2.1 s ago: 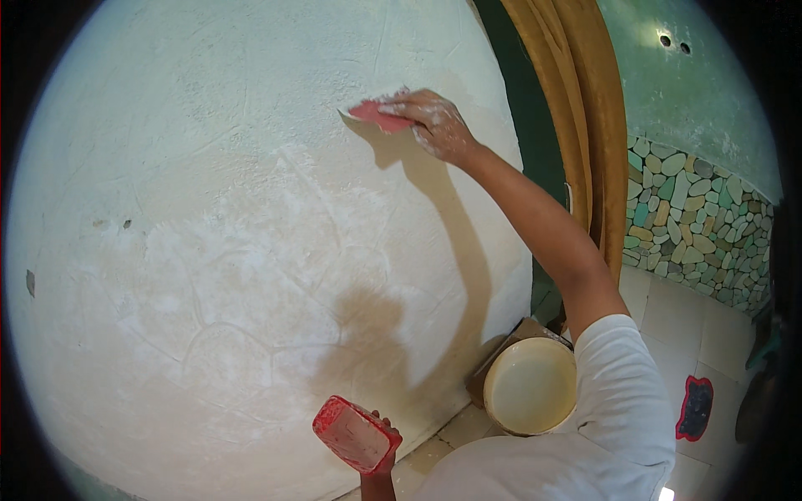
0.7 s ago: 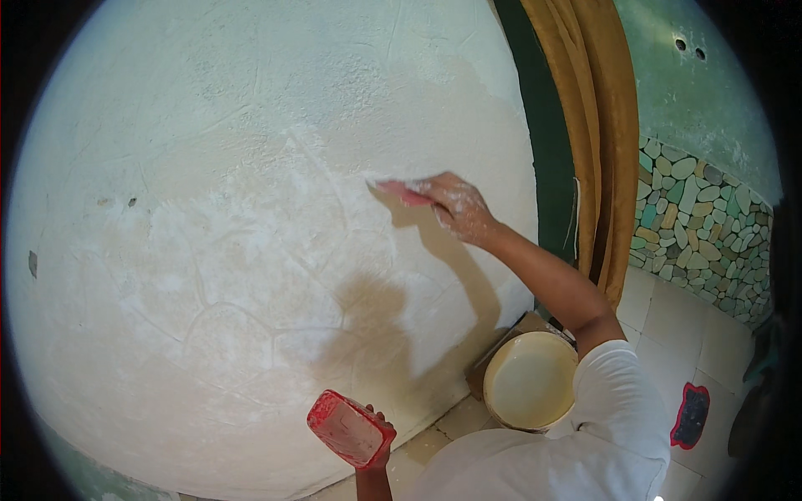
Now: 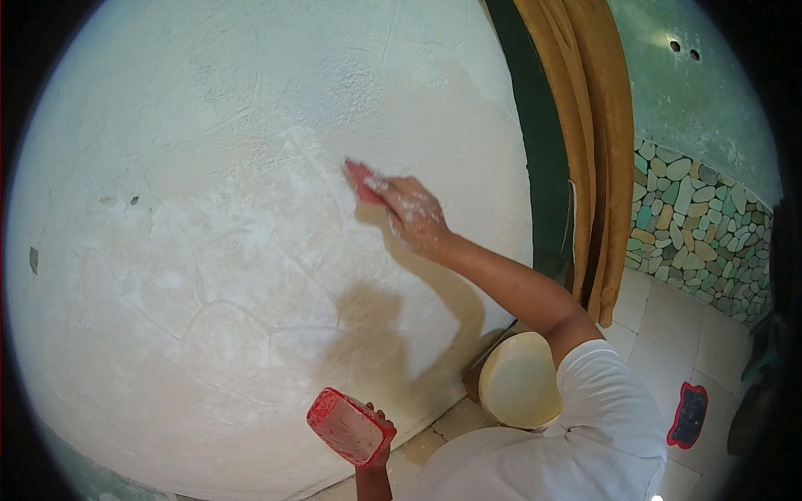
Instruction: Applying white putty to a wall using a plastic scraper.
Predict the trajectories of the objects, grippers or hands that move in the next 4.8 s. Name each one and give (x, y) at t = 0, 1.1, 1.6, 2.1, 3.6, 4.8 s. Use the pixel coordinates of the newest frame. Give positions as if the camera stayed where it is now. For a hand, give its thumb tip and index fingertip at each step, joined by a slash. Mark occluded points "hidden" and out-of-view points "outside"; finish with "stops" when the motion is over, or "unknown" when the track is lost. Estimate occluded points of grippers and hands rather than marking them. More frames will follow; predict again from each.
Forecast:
red plastic scraper: (363, 182) (394, 196) (384, 211) (421, 260) (414, 362) (397, 386)
red rectangular putty tub: (351, 427) (356, 427) (353, 424) (355, 432) (390, 389) hidden
left hand: (338, 426)/(351, 404) (341, 427)/(357, 403) (339, 427)/(353, 404) (342, 434)/(355, 410) (340, 389)/(367, 373) unknown
right hand: (393, 203)/(375, 179) (420, 214)/(404, 195) (408, 234)/(391, 210) (426, 269)/(421, 257) (422, 358)/(418, 350) (402, 382)/(403, 375)

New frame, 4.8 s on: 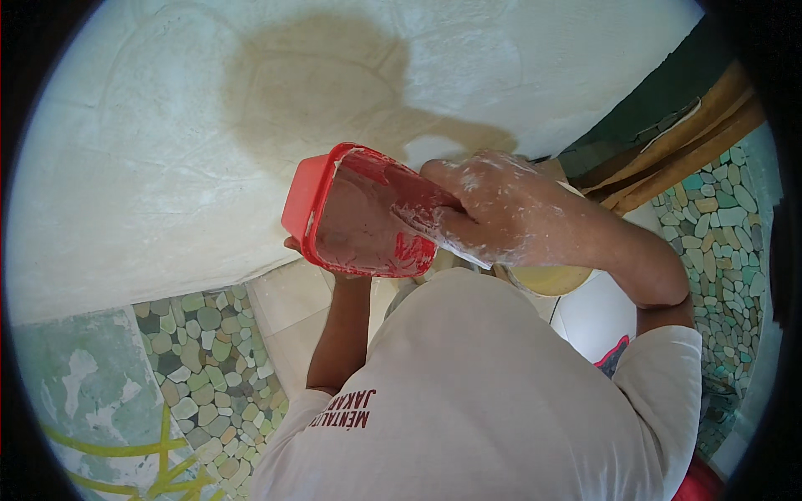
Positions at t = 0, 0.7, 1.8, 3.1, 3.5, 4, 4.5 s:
red plastic scraper: (432, 218) (386, 241) (419, 243) (487, 138) (502, 132) (675, 11) hidden
red rectangular putty tub: hidden hidden (344, 220) (353, 226) (336, 242) (331, 243) (318, 251)
right hand: (445, 215)/(445, 200) (424, 251)/(424, 243) (442, 238)/(422, 222) (524, 155)/(496, 122) (540, 157)/(521, 117) unknown

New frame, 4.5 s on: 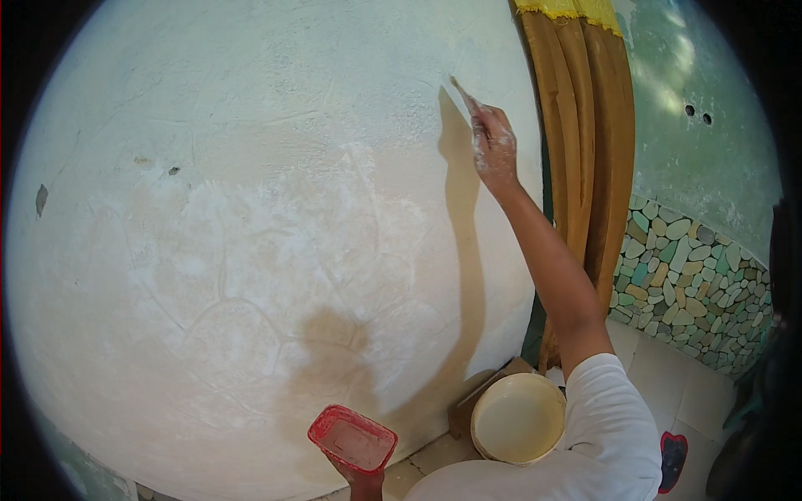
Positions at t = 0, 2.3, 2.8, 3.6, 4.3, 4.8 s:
red plastic scraper: (466, 98) (451, 116) (464, 114) (446, 135) (464, 102) (469, 103)
right hand: (477, 126)/(474, 103) (471, 142)/(464, 115) (479, 144)/(470, 118) (467, 161)/(457, 134) (479, 132)/(468, 107) (470, 131)/(464, 109)

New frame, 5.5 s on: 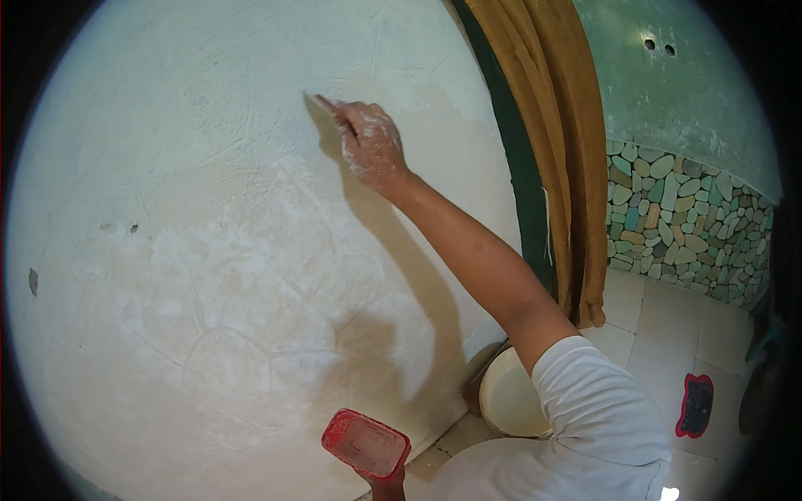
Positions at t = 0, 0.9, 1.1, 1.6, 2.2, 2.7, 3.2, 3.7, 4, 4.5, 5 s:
red plastic scraper: (330, 108) (384, 85) (344, 117) (385, 71) (310, 94) (365, 102) (335, 171) (363, 335) (376, 383) (327, 486) outside
red rectangular putty tub: (366, 445) (367, 444) (366, 446) (360, 451) (365, 446) (368, 452) (374, 443) (353, 435) (359, 442) (332, 492) outside
left hand: (350, 448)/(360, 430) (368, 448)/(363, 430) (374, 449)/(361, 431) (351, 451)/(359, 433) (354, 460)/(357, 447) (347, 459)/(354, 438) (350, 454)/(357, 433) (317, 463)/(327, 422) (311, 466)/(323, 427) outside/(297, 485) outside
right hand: (345, 123)/(337, 107) (381, 107)/(371, 88) (361, 148)/(353, 121) (399, 97)/(394, 79) (328, 124)/(314, 93) (377, 136)/(366, 102) (349, 186)/(336, 170) (384, 334)/(368, 317) (384, 376)/(366, 362) (345, 478)/(327, 475) outside

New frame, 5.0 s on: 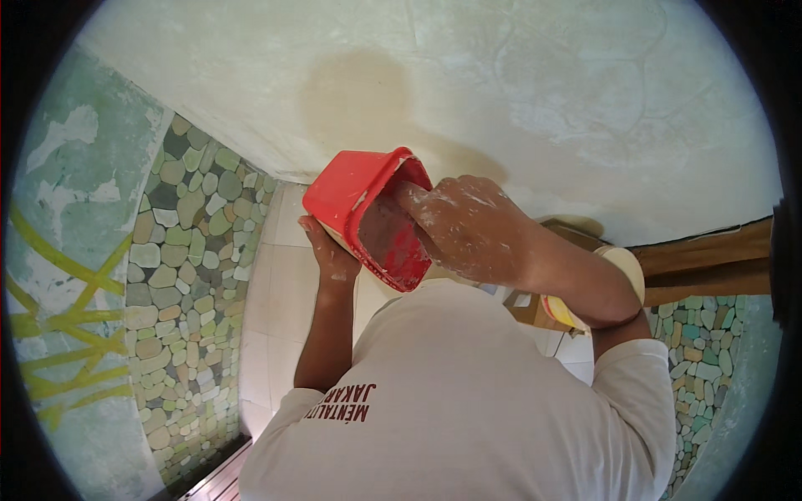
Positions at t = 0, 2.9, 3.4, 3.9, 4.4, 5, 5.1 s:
red plastic scraper: (401, 215) (128, 240) (130, 206) (131, 180) (139, 170) (157, 148) (162, 142)
red rectangular putty tub: (370, 215) hidden hidden (141, 185) (144, 170) (160, 177) (163, 178)
right hand: (433, 229)/(424, 207) (134, 234)/(129, 233) (135, 201)/(133, 200) (132, 171)/(134, 172) (141, 158)/(146, 154) (159, 141)/(162, 138) (165, 136)/(168, 131)

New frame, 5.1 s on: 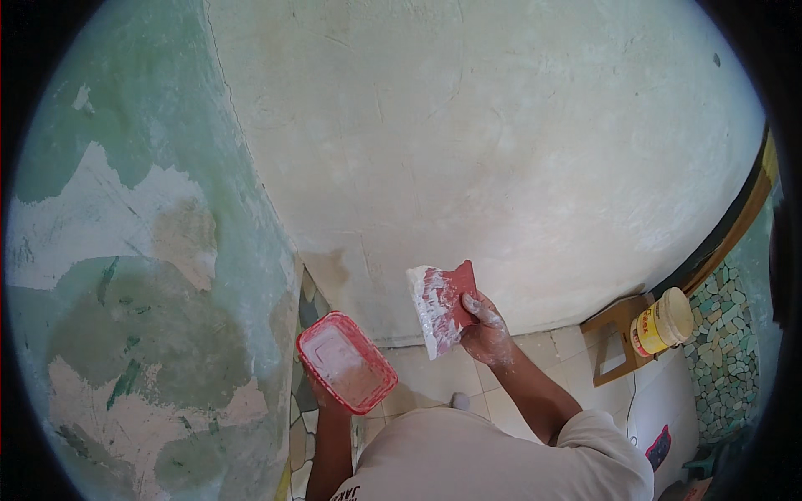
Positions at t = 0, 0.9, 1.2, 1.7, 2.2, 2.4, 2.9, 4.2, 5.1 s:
red plastic scraper: (441, 304) (480, 240) (479, 234) (490, 204) (481, 236) (468, 240) (459, 124) (453, 83) (364, 115)
red rectangular putty tub: (346, 363) (330, 379) (329, 382) (325, 384) (322, 391) (323, 392) (323, 392) (321, 394) (324, 386)
left hand: (303, 357)/(331, 331) (293, 375)/(314, 352) (291, 378)/(315, 356) (289, 379)/(312, 357) (286, 390)/(307, 368) (289, 390)/(308, 368) (284, 393)/(298, 372) (290, 392)/(311, 369) (292, 381)/(314, 360)
right hand: (466, 293)/(451, 286) (504, 249)/(493, 231) (502, 241)/(491, 228) (508, 216)/(507, 199) (497, 248)/(500, 232) (480, 251)/(484, 237) (464, 153)/(453, 126) (459, 118)/(453, 82) (365, 152)/(358, 118)

